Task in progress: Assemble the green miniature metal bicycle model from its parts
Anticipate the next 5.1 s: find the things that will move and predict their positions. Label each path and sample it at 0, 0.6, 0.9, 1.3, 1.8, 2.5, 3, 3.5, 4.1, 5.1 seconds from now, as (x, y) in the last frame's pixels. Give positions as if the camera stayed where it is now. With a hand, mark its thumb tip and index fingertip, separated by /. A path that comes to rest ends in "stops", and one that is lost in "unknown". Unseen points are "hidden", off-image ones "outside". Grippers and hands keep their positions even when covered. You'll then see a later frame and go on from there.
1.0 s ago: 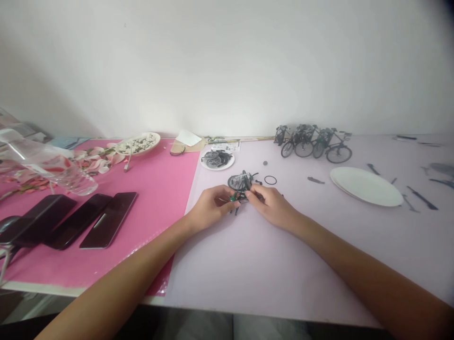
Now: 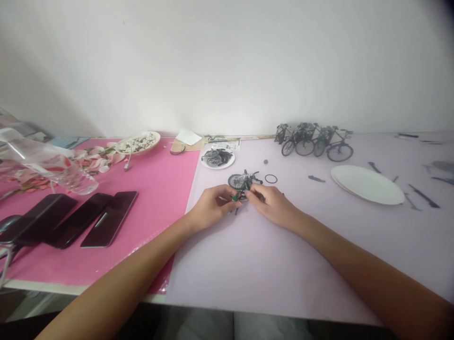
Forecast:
green miniature bicycle frame with front wheel: (240, 190) (241, 192) (240, 189) (235, 182) (235, 181) (226, 174) (227, 177) stops
left hand: (242, 203)/(240, 198) (244, 205)/(242, 202) (243, 202)/(240, 197) (238, 193)/(233, 189) (237, 193)/(232, 188) (236, 189)/(225, 188) (239, 191)/(227, 189) stops
right hand: (247, 192)/(259, 201) (245, 197)/(252, 205) (245, 197)/(252, 203) (249, 189)/(253, 194) (250, 188)/(253, 191) (250, 186)/(251, 187) stops

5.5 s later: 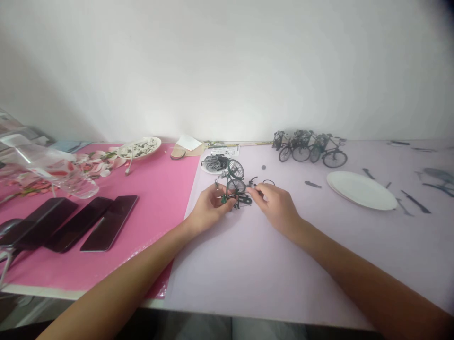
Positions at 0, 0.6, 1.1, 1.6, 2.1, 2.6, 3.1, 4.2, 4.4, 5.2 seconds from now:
green miniature bicycle frame with front wheel: (228, 182) (228, 181) (225, 179) (224, 180) (220, 177) (219, 175) (223, 174) stops
small screwdriver: (254, 191) (252, 193) (250, 195) (242, 200) (261, 180) (270, 176) (272, 172) (246, 187) (247, 187) (250, 189)
left hand: (238, 199)/(227, 195) (235, 198)/(225, 195) (231, 195)/(224, 193) (230, 195)/(222, 195) (227, 193)/(221, 193) (227, 190)/(213, 191) (234, 184)/(223, 182) (234, 189)/(225, 189) stops
right hand: (249, 190)/(259, 203) (249, 191)/(257, 204) (248, 194)/(249, 196) (244, 197)/(244, 202) (260, 182)/(260, 186) (271, 182)/(274, 182) (276, 177)/(275, 178) (238, 183)/(245, 187) stops

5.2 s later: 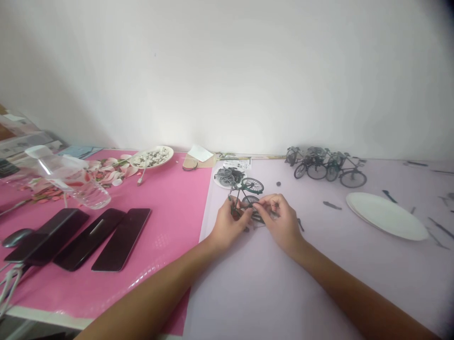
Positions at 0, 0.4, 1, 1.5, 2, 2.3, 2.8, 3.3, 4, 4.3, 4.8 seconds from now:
small screwdriver: (270, 211) (272, 215) (274, 209) (279, 204) (278, 205) (278, 205) (277, 204) (270, 205) (262, 206) stops
left hand: (254, 208)/(239, 209) (249, 202)/(237, 207) (245, 201)/(241, 201) (250, 204)/(243, 196) (250, 204)/(249, 202) (251, 204)/(249, 202) (256, 210)/(250, 201) (253, 209)/(246, 199) stops
right hand: (257, 205)/(264, 206) (259, 208)/(274, 217) (251, 214)/(274, 219) (254, 211)/(275, 216) (254, 210)/(274, 216) (254, 210)/(274, 216) (256, 208)/(272, 215) (279, 197)/(275, 211) (262, 203)/(265, 210) stops

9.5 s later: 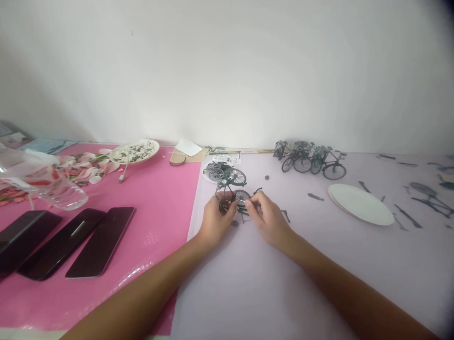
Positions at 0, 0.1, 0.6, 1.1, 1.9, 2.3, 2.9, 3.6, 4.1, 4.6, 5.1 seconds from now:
green miniature bicycle frame with front wheel: (227, 188) (228, 188) (227, 188) (228, 189) (229, 189) (230, 190) (227, 188) (217, 187) (220, 188) (217, 187) (212, 189)
small screwdriver: (247, 203) (246, 203) (247, 203) (246, 203) (247, 203) (247, 202) (260, 197) (269, 185) (266, 189) (276, 183) (274, 183)
curved green fender piece: (258, 190) (258, 190) (258, 190) (258, 190) (258, 190) (258, 190) (258, 190) (258, 190) (258, 196) (268, 188) (270, 190)
left hand: (236, 201)/(234, 195) (237, 201)/(235, 196) (237, 202)/(234, 194) (238, 203)/(236, 194) (238, 203)/(236, 195) (238, 202)/(237, 196) (237, 199)/(237, 196) (229, 193)/(229, 193) (232, 193)/(231, 195) (231, 192)/(230, 195) (223, 189)/(224, 193)
right hand: (248, 202)/(253, 208) (248, 201)/(256, 212) (248, 203)/(251, 204) (249, 201)/(255, 212) (250, 200)/(257, 209) (252, 198)/(258, 210) (258, 194)/(257, 204) (263, 198)/(273, 197) (257, 196)/(269, 198) (267, 190)/(277, 192) (270, 189)/(275, 192)

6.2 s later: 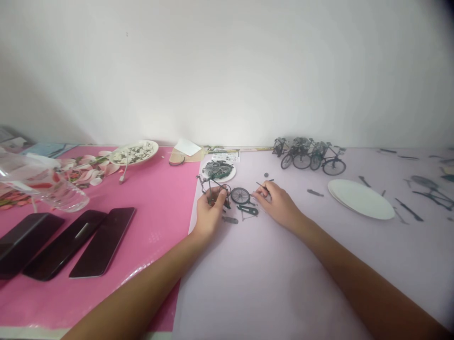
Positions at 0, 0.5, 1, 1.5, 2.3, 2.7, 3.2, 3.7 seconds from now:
small screwdriver: (263, 187) (293, 176) (279, 173) (270, 181) (262, 186) (257, 196) (269, 183) (296, 176)
right hand: (255, 193)/(267, 197) (288, 180)/(287, 177) (274, 182)/(281, 184) (266, 190)/(274, 191) (254, 195)/(266, 197) (248, 210)/(256, 205) (257, 192)/(271, 195) (280, 176)/(288, 180)

